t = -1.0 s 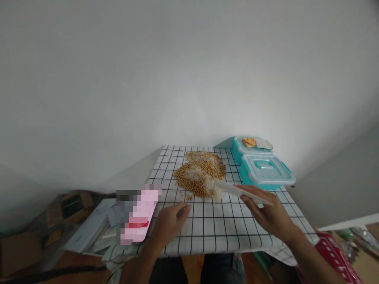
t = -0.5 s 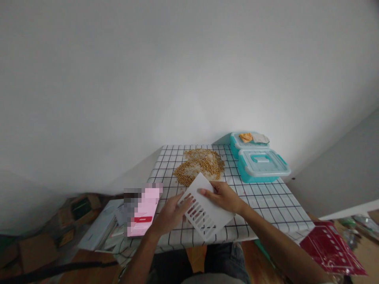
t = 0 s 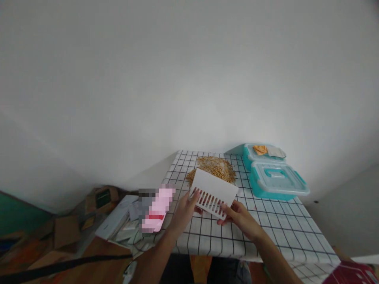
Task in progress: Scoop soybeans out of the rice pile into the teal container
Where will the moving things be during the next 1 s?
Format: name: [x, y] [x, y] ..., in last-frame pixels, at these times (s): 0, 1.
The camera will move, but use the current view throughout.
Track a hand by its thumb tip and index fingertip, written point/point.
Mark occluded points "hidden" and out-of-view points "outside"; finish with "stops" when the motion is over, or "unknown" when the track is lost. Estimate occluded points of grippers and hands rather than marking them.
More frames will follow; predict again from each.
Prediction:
white slotted plastic divider: [213, 193] [228, 192]
right hand: [223, 206]/[217, 206] [240, 199]/[236, 198]

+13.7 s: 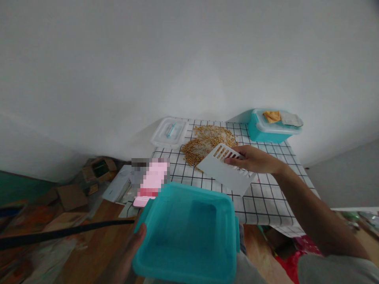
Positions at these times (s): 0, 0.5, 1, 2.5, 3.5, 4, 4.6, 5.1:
white slotted plastic divider: [226, 169] [202, 187] hidden [234, 165] [237, 167] [239, 169] [239, 168] [232, 169]
teal plastic container: [189, 233] [191, 232] [191, 223] [195, 184] [187, 191] [183, 194] [186, 188] [183, 194]
left hand: [146, 218]/[152, 212] [155, 213]/[157, 212] [167, 267]/[160, 246] [202, 190]/[185, 187] unknown
right hand: [227, 162]/[223, 162] [214, 196]/[213, 196] [208, 193]/[212, 186] [240, 148]/[241, 152] [244, 159]/[242, 159] [247, 162]/[245, 163] [248, 163]/[246, 161] [241, 163]/[239, 162]

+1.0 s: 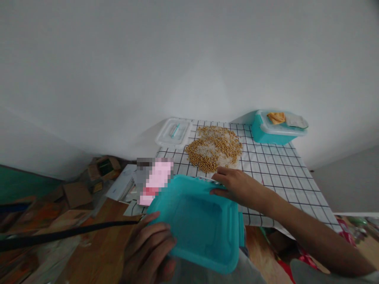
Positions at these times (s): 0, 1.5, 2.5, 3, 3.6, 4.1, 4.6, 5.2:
white slotted plastic divider: hidden [238, 166] [241, 168] [243, 170] [243, 169] [236, 170] [215, 156] [197, 156]
teal plastic container: [195, 223] [199, 184] [191, 191] [187, 194] [191, 188] [187, 194] stops
left hand: [172, 265]/[165, 245] [207, 191]/[190, 187] unknown
right hand: [212, 193]/[215, 187] [244, 149]/[245, 154] [248, 161]/[246, 160] [251, 164]/[249, 164] [252, 164]/[250, 162] [245, 164]/[243, 163] [221, 152]/[223, 156] [200, 151]/[199, 151]

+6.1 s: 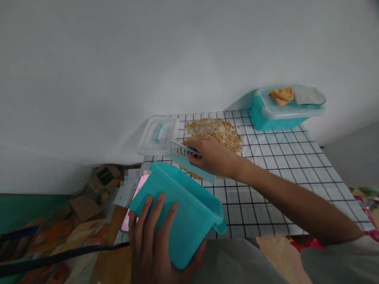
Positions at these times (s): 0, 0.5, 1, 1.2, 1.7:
white slotted plastic divider: [189, 161] [165, 156] [175, 155] [156, 164] [166, 169]
teal plastic container: [178, 211] [177, 212] [181, 224] [186, 238] [191, 253]
left hand: [196, 233]/[177, 208] [196, 233]/[176, 209] [199, 252]/[180, 222] [203, 271]/[185, 240] outside/[189, 257]
right hand: [191, 155]/[192, 156] [178, 156]/[176, 156] [186, 148]/[183, 148] [173, 155]/[163, 159] [172, 154]/[166, 164]

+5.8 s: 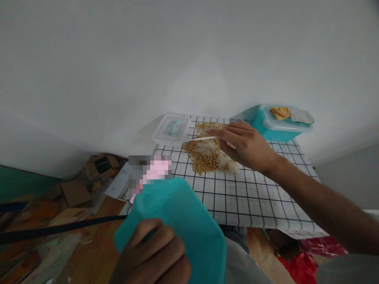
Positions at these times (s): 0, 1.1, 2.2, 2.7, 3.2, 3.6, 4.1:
white slotted plastic divider: [204, 139] [217, 159] [216, 156] [217, 154] [217, 156] [215, 156] [211, 158]
right hand: [222, 142]/[209, 134] [224, 152]/[222, 148] [223, 151]/[221, 147] [226, 150]/[225, 146] [226, 152]/[225, 147] [222, 152]/[220, 148] [218, 153]/[216, 150]

